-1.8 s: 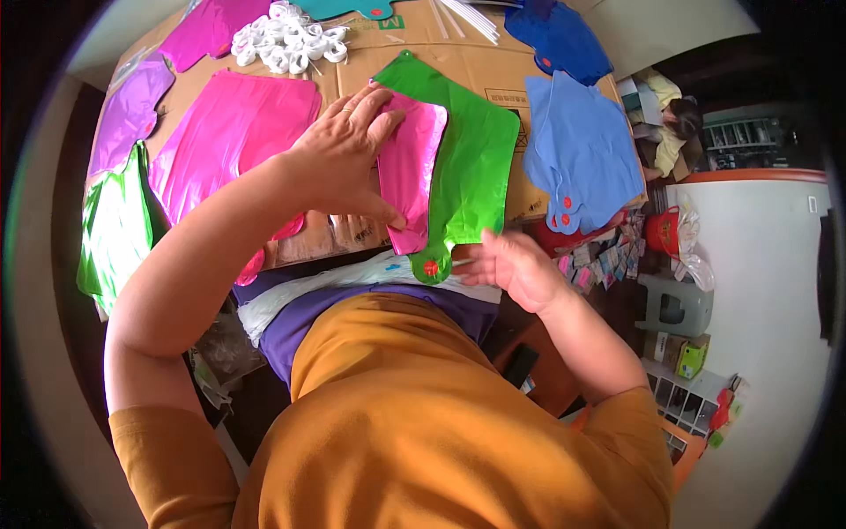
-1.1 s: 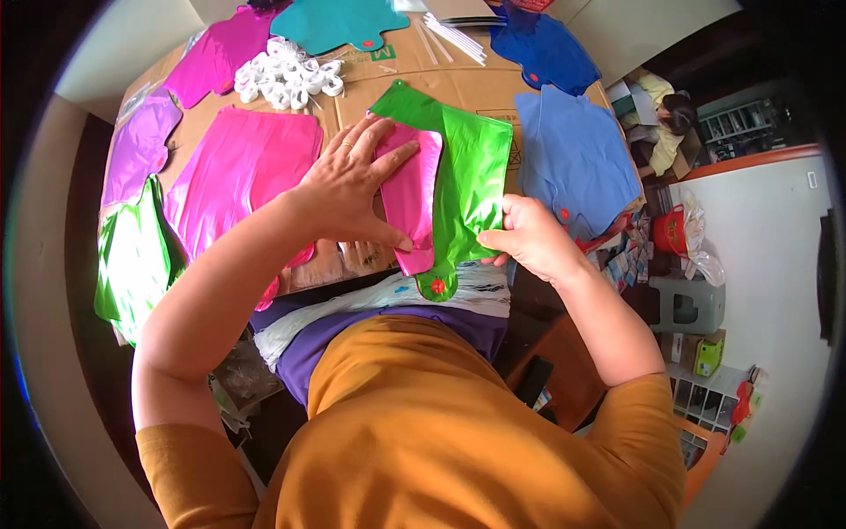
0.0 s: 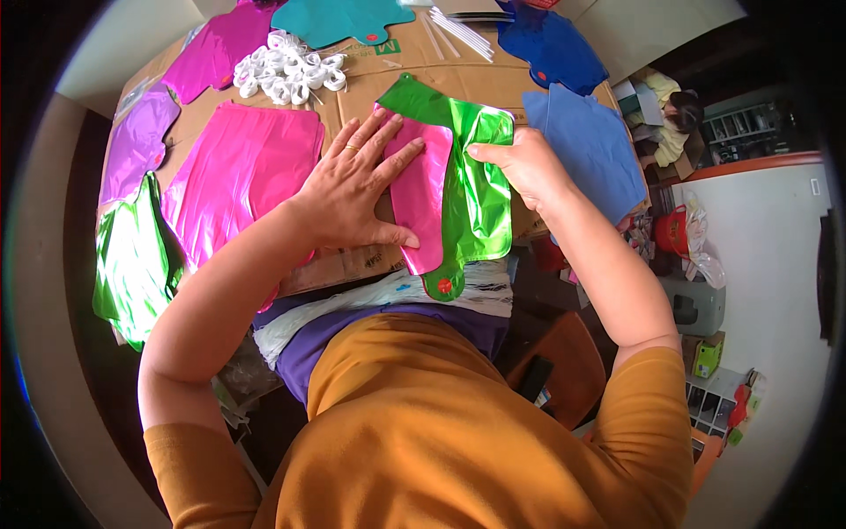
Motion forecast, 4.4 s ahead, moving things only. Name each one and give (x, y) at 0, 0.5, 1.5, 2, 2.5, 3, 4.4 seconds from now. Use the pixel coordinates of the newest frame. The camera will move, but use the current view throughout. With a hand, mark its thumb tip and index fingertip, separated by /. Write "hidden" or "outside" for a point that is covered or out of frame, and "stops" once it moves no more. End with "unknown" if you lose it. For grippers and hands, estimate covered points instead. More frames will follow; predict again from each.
pink and green foil balloon bundle: (447, 183) (449, 183) (421, 172) (429, 179) (450, 179) (451, 181) (423, 179)
left hand: (415, 241)/(422, 140) (414, 239)/(438, 144) (412, 232)/(404, 129) (421, 239)/(403, 111) (418, 236)/(437, 145) (421, 240)/(436, 144) unknown
right hand: (470, 147)/(467, 144) (488, 179)/(482, 165) (425, 181)/(436, 130) (421, 187)/(476, 107) (494, 148)/(502, 151) (498, 149)/(505, 149) (416, 187)/(423, 159)

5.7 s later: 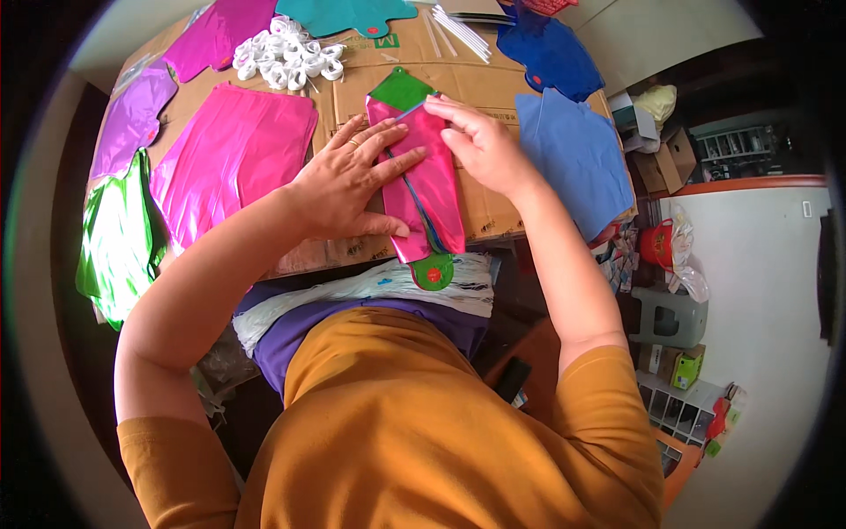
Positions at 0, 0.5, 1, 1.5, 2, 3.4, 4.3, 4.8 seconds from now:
pink and green foil balloon bundle: (419, 176) (414, 174) (415, 174) (416, 175) (417, 175) (421, 177) (410, 193) (415, 194)
left hand: (403, 233)/(424, 141) (403, 240)/(424, 148) (405, 241)/(424, 146) (401, 249)/(426, 147) (400, 252)/(413, 127) (412, 192)/(420, 176) (392, 196)/(400, 195) (393, 193)/(403, 189)
right hand: (444, 132)/(431, 102) (448, 293)/(438, 232) (423, 172)/(421, 115) (489, 297)/(481, 276) (433, 140)/(435, 150) (433, 181)/(425, 180) (437, 206)/(422, 204) (448, 197)/(434, 210)

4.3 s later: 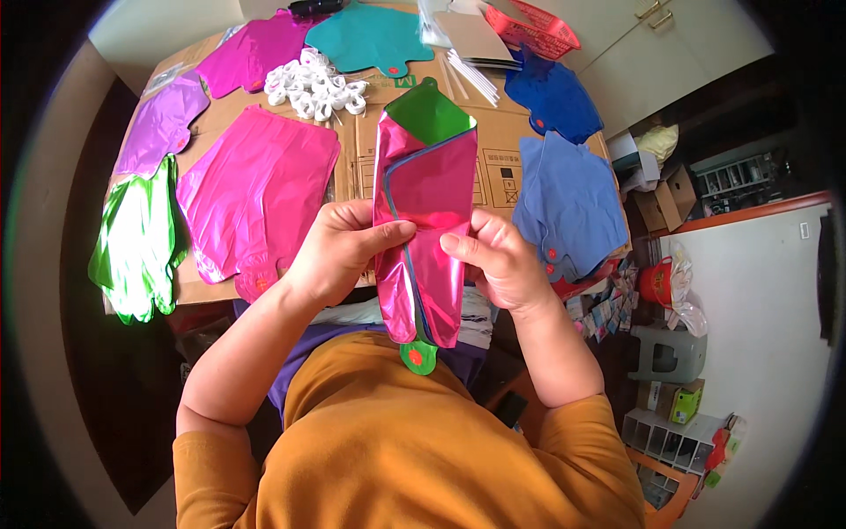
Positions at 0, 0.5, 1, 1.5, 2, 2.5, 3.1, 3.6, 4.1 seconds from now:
pink and green foil balloon bundle: (423, 222) (428, 224) (430, 226) (431, 228) (441, 261) (430, 262) (441, 223) (432, 253) (428, 270)
left hand: (407, 224)/(414, 224) (408, 222)/(417, 219) (406, 225)/(410, 229) (410, 222)/(418, 220) (400, 221)/(415, 219) (394, 219)/(408, 213) (411, 253)/(426, 216) (412, 245)/(421, 235) (408, 241)/(418, 245)
right hand: (446, 235)/(433, 233) (456, 228)/(443, 239) (466, 236)/(459, 255) (460, 234)/(447, 232) (469, 238)/(454, 226) (466, 275)/(450, 221) (455, 246)/(447, 233) (463, 238)/(455, 250) (457, 252)/(451, 263)

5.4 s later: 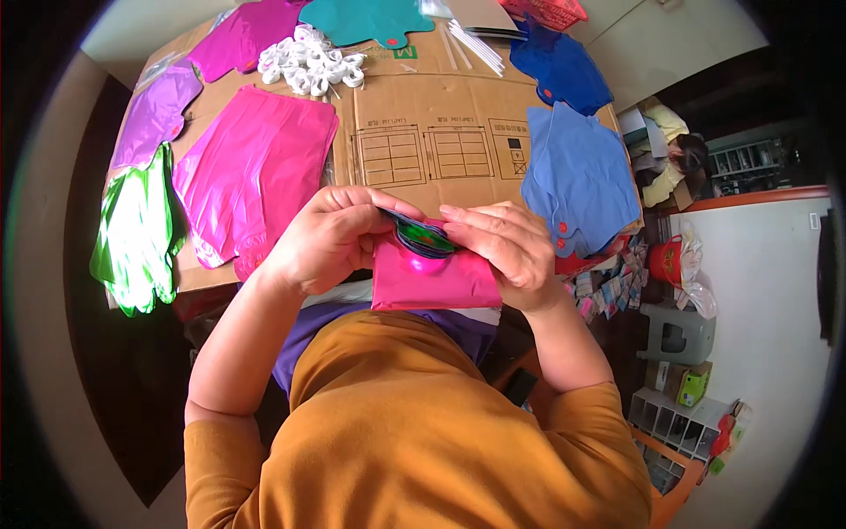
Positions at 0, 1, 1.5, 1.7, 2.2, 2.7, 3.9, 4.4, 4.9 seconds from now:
pink and green foil balloon bundle: (431, 268) (436, 205) (442, 204) (447, 206) (446, 194) (478, 174) (556, 159) (581, 155) (581, 149)
left hand: (380, 224)/(413, 216) (394, 229)/(399, 178) (394, 226)/(393, 180) (400, 232)/(405, 186) (392, 222)/(402, 182) unknown
right hand: (459, 251)/(454, 229) (456, 234)/(443, 225) (440, 236)/(432, 221) (445, 234)/(437, 218) (449, 220)/(440, 200) (484, 195)/(479, 178) (559, 181)/(555, 152) (582, 168)/(580, 148) (582, 165)/(578, 139)

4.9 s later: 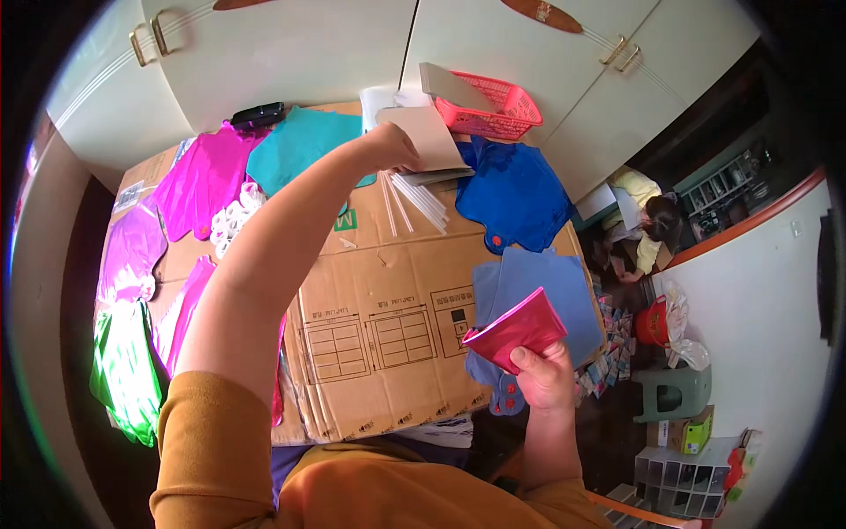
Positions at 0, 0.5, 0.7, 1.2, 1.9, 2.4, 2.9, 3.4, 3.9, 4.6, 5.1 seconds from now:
pink and green foil balloon bundle: (517, 332) (514, 333) (513, 334) (515, 337) (497, 332) (371, 413) (370, 420) (347, 405) (350, 383) (351, 387) (354, 391)
cardboard backing card with blue barcode flap: (424, 138) (426, 140) (422, 136) (423, 129) (363, 379) (358, 394) (356, 390) (363, 377) stops
left hand: (423, 167)/(416, 165) (421, 171)/(414, 167) (413, 164)/(407, 163) (415, 155)/(409, 156) (324, 426)/(345, 419) (352, 458)/(343, 439) (364, 441)/(371, 435) (365, 430)/(369, 430) (347, 427)/(371, 426) (362, 434)/(377, 434) (368, 433)/(377, 428)

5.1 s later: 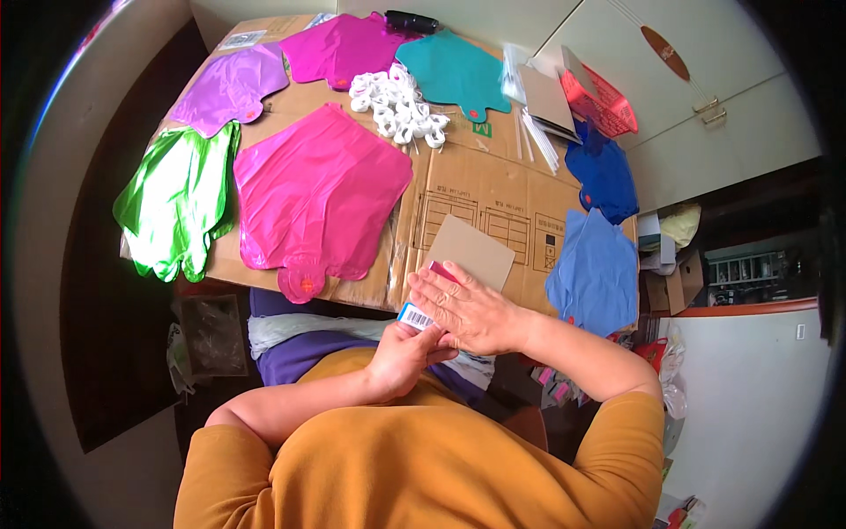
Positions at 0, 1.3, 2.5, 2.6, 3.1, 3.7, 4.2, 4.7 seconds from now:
pink and green foil balloon bundle: (443, 274) (455, 298) (454, 319) (453, 321) (450, 308) (448, 301) stops
cardboard backing card with blue barcode flap: (465, 258) (468, 271) (459, 281) (456, 282) (452, 269) (450, 260) stops
right hand: (443, 344)/(413, 293) (518, 211)/(510, 208) (480, 304)/(473, 300) (477, 307)/(467, 302) (467, 302)/(457, 304) (460, 303)/(465, 301) (456, 299)/(460, 292) (456, 296)/(465, 294)

